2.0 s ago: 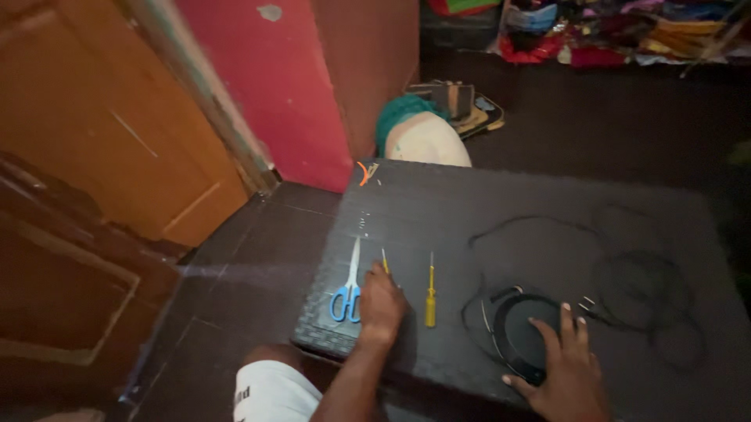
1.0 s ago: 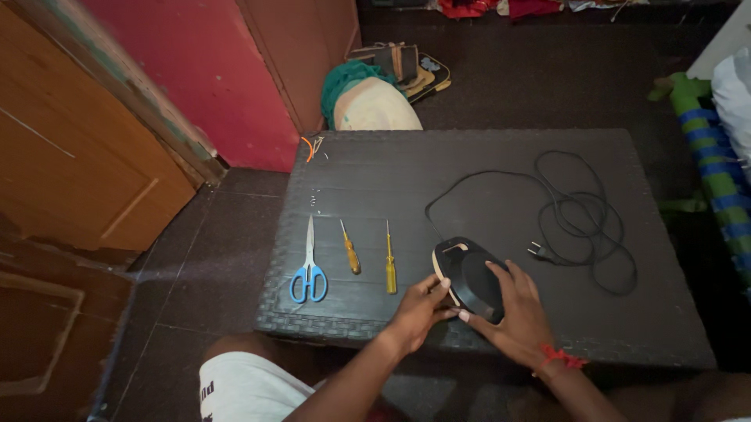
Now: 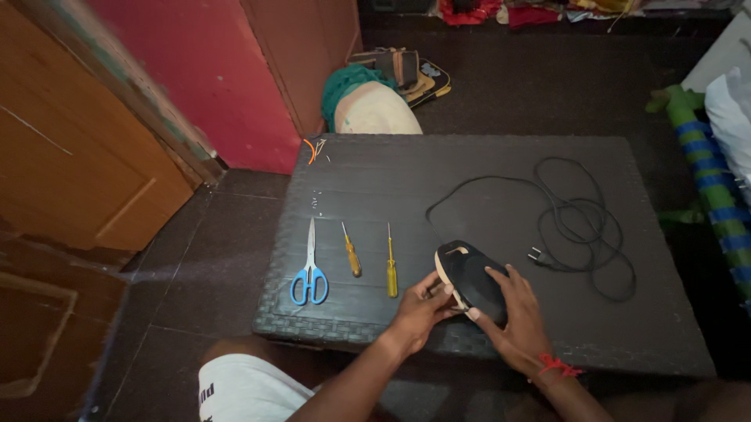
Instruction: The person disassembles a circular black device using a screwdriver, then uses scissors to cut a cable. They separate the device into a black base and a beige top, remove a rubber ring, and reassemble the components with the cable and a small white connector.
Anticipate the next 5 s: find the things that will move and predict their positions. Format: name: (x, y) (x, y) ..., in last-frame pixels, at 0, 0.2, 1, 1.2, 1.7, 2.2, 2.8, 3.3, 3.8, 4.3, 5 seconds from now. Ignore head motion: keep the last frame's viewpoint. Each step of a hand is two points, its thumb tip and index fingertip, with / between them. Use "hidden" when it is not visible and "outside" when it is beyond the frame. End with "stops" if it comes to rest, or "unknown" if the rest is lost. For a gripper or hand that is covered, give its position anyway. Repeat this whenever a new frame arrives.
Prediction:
black round base shell: (474, 282) (472, 283) (502, 284) (502, 286) (495, 282) (494, 282) (496, 282) (482, 292) (484, 284) (485, 282) (554, 278)
beige top cover with handle: (448, 284) (447, 286) (451, 290) (452, 291) (455, 294) (455, 290) (454, 289) (453, 299) (459, 289) (457, 288) (465, 286)
left hand: (451, 286)/(452, 270) (453, 301)/(454, 282) (447, 293)/(449, 279) (450, 295)/(456, 291) (451, 288)/(463, 290) (450, 286)/(464, 275) (448, 285)/(468, 281) (438, 265)/(463, 264) (470, 296)/(464, 265) (465, 295)/(462, 271) (437, 284)/(434, 263)
right hand: (472, 313)/(492, 269) (471, 316)/(486, 271) (474, 318)/(468, 287) (465, 317)/(462, 293) (471, 306)/(467, 293) (473, 307)/(469, 295) (470, 306)/(472, 289) (470, 341)/(494, 250) (471, 326)/(489, 252) (478, 329)/(493, 252) (600, 260)/(553, 260)

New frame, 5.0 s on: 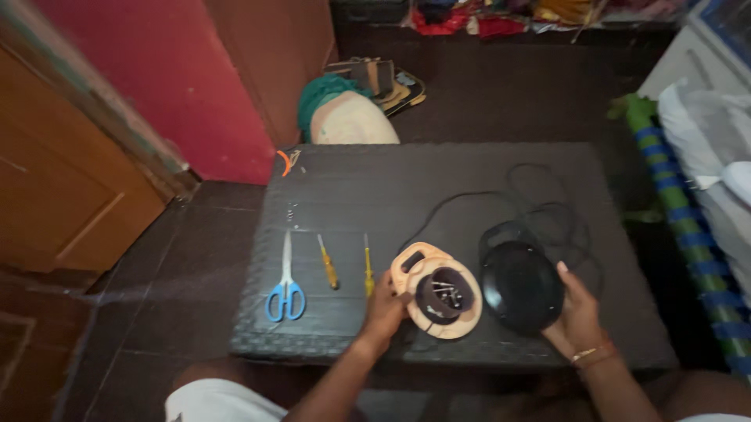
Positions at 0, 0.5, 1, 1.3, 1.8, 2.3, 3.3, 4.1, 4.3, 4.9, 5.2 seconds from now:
black round base shell: (520, 282) (516, 295) (519, 296) (521, 298) (516, 304) (511, 296) (445, 228) stops
beige top cover with handle: (439, 293) (431, 290) (436, 290) (423, 285) stops
left hand: (411, 293)/(408, 272) (406, 294)/(387, 263) (424, 295)/(421, 273) (484, 275)/(474, 261) (500, 288)/(476, 263) (478, 274)/(477, 265) (505, 301)/(497, 297) (507, 305)/(504, 296) (499, 307)/(499, 290) (501, 325)/(498, 318) (501, 327)/(499, 323)
right hand: (562, 262)/(520, 264) (547, 282)/(536, 287) (548, 280)/(530, 282) (545, 280)/(523, 284) (535, 287)/(537, 292) (553, 274)/(539, 288) (536, 275)/(539, 278) (529, 277)/(536, 272) (529, 273)/(534, 270) (529, 270)/(521, 271) (506, 290)/(499, 287)

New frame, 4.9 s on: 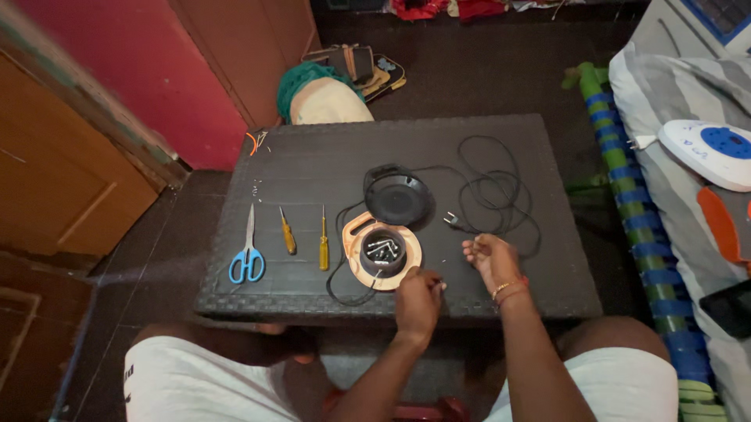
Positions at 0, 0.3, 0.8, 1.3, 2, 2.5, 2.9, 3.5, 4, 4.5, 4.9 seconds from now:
dark rubber ring: (383, 252) (383, 252) (383, 252) (383, 252) (383, 252) (383, 252) (383, 252) (383, 252) (383, 252) (379, 257) (457, 246)
small metal screws: (445, 260) (445, 260) (447, 265) (395, 262) (313, 218) (277, 199) (259, 196) stops
left hand: (442, 285)/(439, 279) (442, 287)/(440, 283) (429, 276)/(427, 273) (389, 266)/(388, 260) (250, 227)/(247, 226) (269, 231)/(259, 227) (272, 232)/(261, 224) (331, 261)/(327, 247) (362, 296)/(353, 264) (371, 283)/(368, 284) (367, 273)/(362, 273)
right hand: (479, 239)/(473, 240) (459, 258)/(453, 256) (451, 264)/(448, 263) (415, 253)/(405, 254) (327, 215)/(324, 216) (296, 198)/(291, 197) (284, 194)/(272, 188) (434, 264)/(431, 261) (414, 291)/(404, 266) (397, 277)/(396, 267) (462, 270)/(466, 264)

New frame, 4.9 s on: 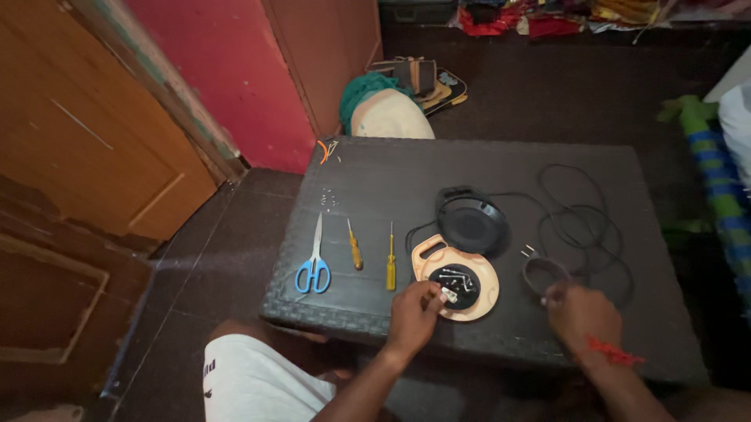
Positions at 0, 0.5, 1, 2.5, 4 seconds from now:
beige top cover with handle: (455, 279) (453, 275) (475, 291) (566, 231) (566, 231)
black socket disc with white connector: (455, 286) (456, 287) (409, 274) (469, 309) (472, 312)
black power cable with plug: (566, 227) (562, 224) (567, 229) (552, 202) (541, 199)
left hand: (444, 296)/(438, 294) (430, 282)/(431, 292) (380, 267)/(384, 272) (443, 291)/(447, 297) (442, 325)/(442, 319)
right hand: (546, 304)/(549, 297) (495, 305)/(486, 284) (502, 318)/(500, 309) (457, 336)/(476, 276) (495, 322)/(493, 295)

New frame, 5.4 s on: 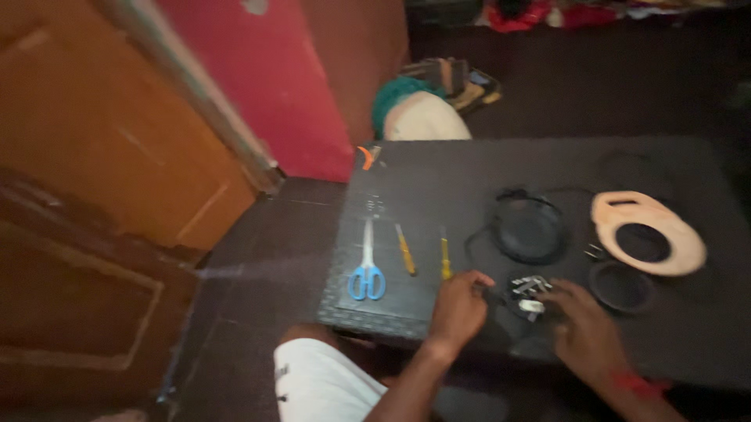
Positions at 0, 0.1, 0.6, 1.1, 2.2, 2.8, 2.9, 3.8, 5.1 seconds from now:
blue-handled scissors: (367, 265) (367, 265) (378, 256) (446, 264) (573, 306) (560, 341) (557, 346) (539, 358) (528, 343)
black socket disc with white connector: (530, 295) (531, 294) (540, 290) (528, 293) (528, 293) (525, 328) (525, 328) (522, 304) (520, 297)
left hand: (477, 290)/(489, 284) (458, 282)/(468, 268) (398, 285)/(364, 254) (455, 302)/(428, 259) (528, 327)/(518, 315) (499, 314)/(499, 303) (503, 317)/(497, 307) (498, 302)/(496, 305) (495, 304)/(493, 307)
right hand: (566, 325)/(544, 295) (554, 325)/(536, 299) (563, 325)/(552, 309) (554, 344)/(542, 340) (565, 328)/(579, 361) (567, 356)/(566, 391) (563, 360)/(566, 398) (547, 366)/(561, 414) (542, 354)/(544, 387)

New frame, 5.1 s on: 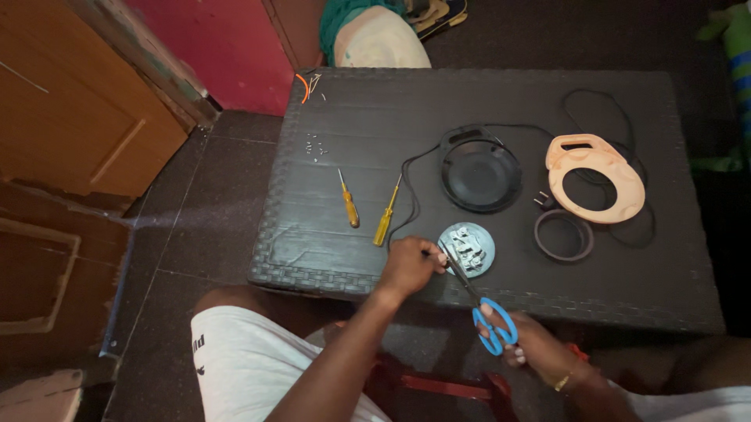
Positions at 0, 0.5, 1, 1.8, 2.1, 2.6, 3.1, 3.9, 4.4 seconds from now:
blue-handled scissors: (474, 295) (470, 299) (477, 284) (458, 267) (412, 249) (314, 230) (309, 234) stops
black socket disc with white connector: (467, 250) (464, 251) (514, 248) (514, 248) (514, 248) (517, 247) (513, 249) (493, 255) (487, 254)
left hand: (444, 254)/(442, 258) (438, 255)/(439, 258) (446, 257)/(443, 253) (457, 244)/(459, 255) (408, 223)/(415, 240) (314, 221)/(306, 213) (433, 250)/(431, 229) (477, 276)/(482, 268) (478, 277)/(480, 261)
right hand: (488, 305)/(487, 337) (477, 311)/(484, 339) (483, 295)/(488, 321) (465, 300)/(479, 281) (458, 300)/(457, 274) (537, 266)/(537, 251) (504, 270)/(504, 251) (495, 275)/(498, 269) (492, 274)/(496, 271)

